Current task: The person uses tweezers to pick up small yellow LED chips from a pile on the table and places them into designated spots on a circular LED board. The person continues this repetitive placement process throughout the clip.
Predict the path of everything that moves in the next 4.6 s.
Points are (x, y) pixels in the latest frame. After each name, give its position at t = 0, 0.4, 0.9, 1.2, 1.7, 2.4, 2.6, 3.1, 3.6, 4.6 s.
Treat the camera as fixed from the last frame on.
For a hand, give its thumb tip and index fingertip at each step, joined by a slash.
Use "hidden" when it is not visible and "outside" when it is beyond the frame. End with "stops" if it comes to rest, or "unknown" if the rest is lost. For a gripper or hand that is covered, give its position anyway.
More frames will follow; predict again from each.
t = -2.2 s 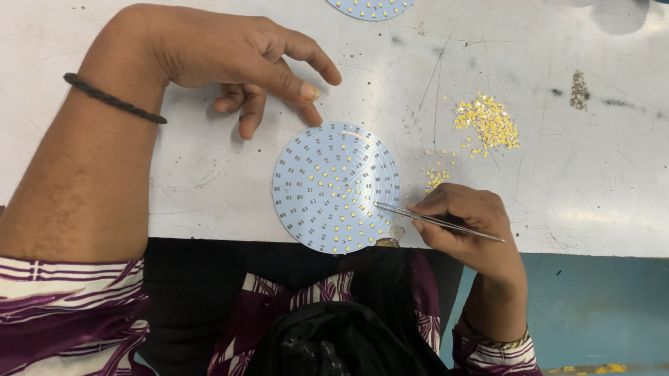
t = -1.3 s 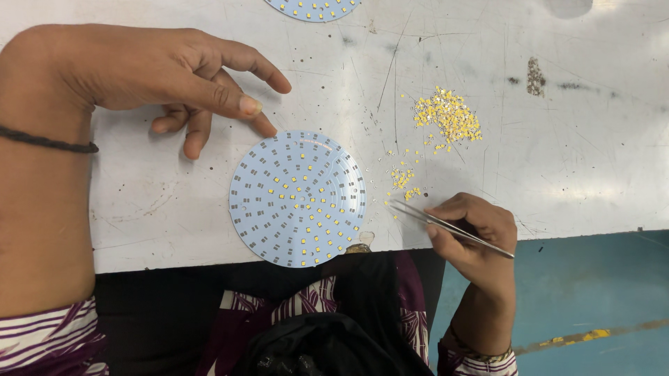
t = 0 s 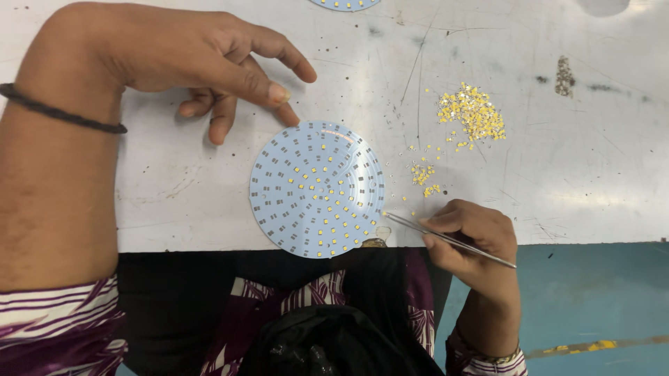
metal tweezers: (451, 240) (431, 244) (463, 235) (465, 235) (464, 231) (437, 223) (476, 229) (477, 242) (475, 241) (467, 247)
small yellow LED chip: (385, 213) (365, 216) (365, 218) (365, 218) (365, 218) (365, 218) (365, 218) (365, 218) (365, 218) hidden
small yellow LED chip: (403, 197) (403, 197) (403, 197) (403, 197) (403, 199) (369, 206) (367, 209) (367, 209) (367, 209) hidden
left hand: (277, 104)/(303, 70) (279, 108)/(299, 67) (279, 104)/(302, 71) (287, 104)/(305, 69) (279, 102)/(306, 71) (276, 104)/(301, 72) (278, 107)/(302, 76) (287, 107)/(306, 73) (278, 109)/(308, 76) (292, 113)/(314, 83)
right hand: (425, 233)/(432, 225) (402, 239)/(414, 229) (434, 229)/(442, 222) (439, 227)/(448, 221) (437, 224)/(445, 217) (415, 226)/(415, 212) (446, 224)/(453, 217) (451, 240)/(459, 229) (444, 236)/(450, 225) (450, 227)/(459, 228)

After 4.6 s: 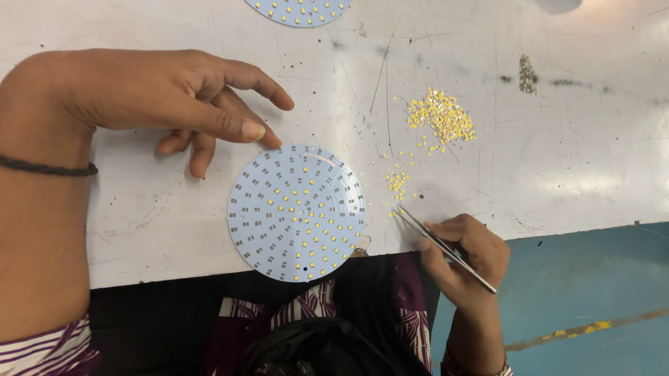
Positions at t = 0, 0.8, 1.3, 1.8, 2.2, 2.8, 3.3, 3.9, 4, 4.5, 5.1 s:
metal tweezers: (446, 250) (444, 238) (438, 242) (427, 241) (445, 239) (451, 244) (448, 244) (332, 228) (327, 224) (317, 222) (325, 233)
small yellow LED chip: hidden hidden hidden hidden hidden hidden (383, 214) (269, 192) (268, 186) (262, 183) hidden
left hand: (263, 135)/(285, 102) (261, 144)/(287, 107) (259, 145)/(284, 105) (261, 144)/(283, 105) (262, 145)/(284, 106) (259, 144)/(286, 106) (256, 146)/(283, 111) (245, 149)/(275, 114) stops
right hand: (429, 232)/(438, 232) (418, 229)/(428, 222) (415, 233)/(424, 226) (403, 244)/(409, 232) (417, 240)/(423, 230) (427, 243)/(432, 231) (416, 233)/(424, 226) (304, 217)/(313, 211) (301, 216)/(309, 210) (291, 217)/(301, 205) (300, 223)/(311, 218)

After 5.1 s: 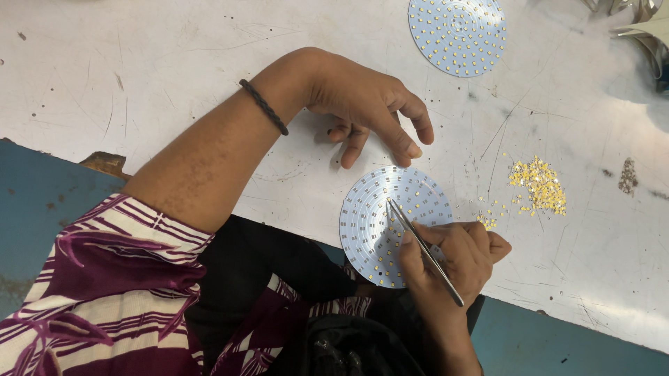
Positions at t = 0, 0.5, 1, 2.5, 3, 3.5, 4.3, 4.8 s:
metal tweezers: (425, 252) (457, 263) (541, 320) (425, 243) (543, 293) (531, 313) (512, 303) (504, 286)
small yellow LED chip: hidden hidden (486, 266) (379, 199) (384, 199) stops
right hand: (405, 235)/(417, 234) (437, 248)/(446, 245) (519, 301)/(527, 302) (401, 232)/(413, 225) (523, 266)/(524, 271) (514, 290)/(520, 290) (487, 292)/(494, 287) (478, 281)/(485, 272)

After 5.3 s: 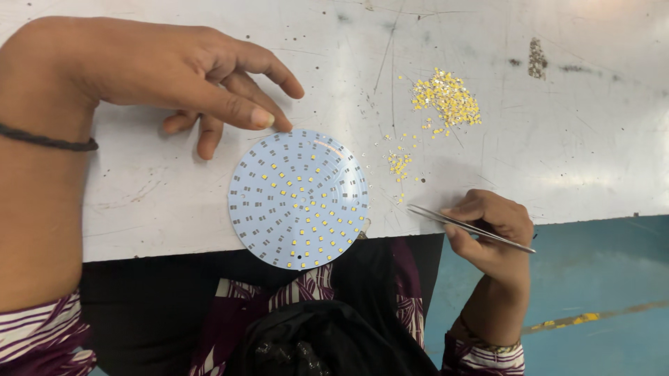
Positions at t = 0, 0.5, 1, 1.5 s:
metal tweezers: (471, 229) (466, 221) (456, 218) (346, 194)
small yellow LED chip: hidden (403, 197) (394, 191) (277, 184)
left hand: (266, 127)/(291, 88) (269, 131)/(290, 88) (263, 127)/(287, 91) (245, 131)/(276, 93)
right hand: (448, 225)/(454, 218) (442, 216)/(449, 210) (423, 208)/(432, 201) (315, 196)/(319, 185)

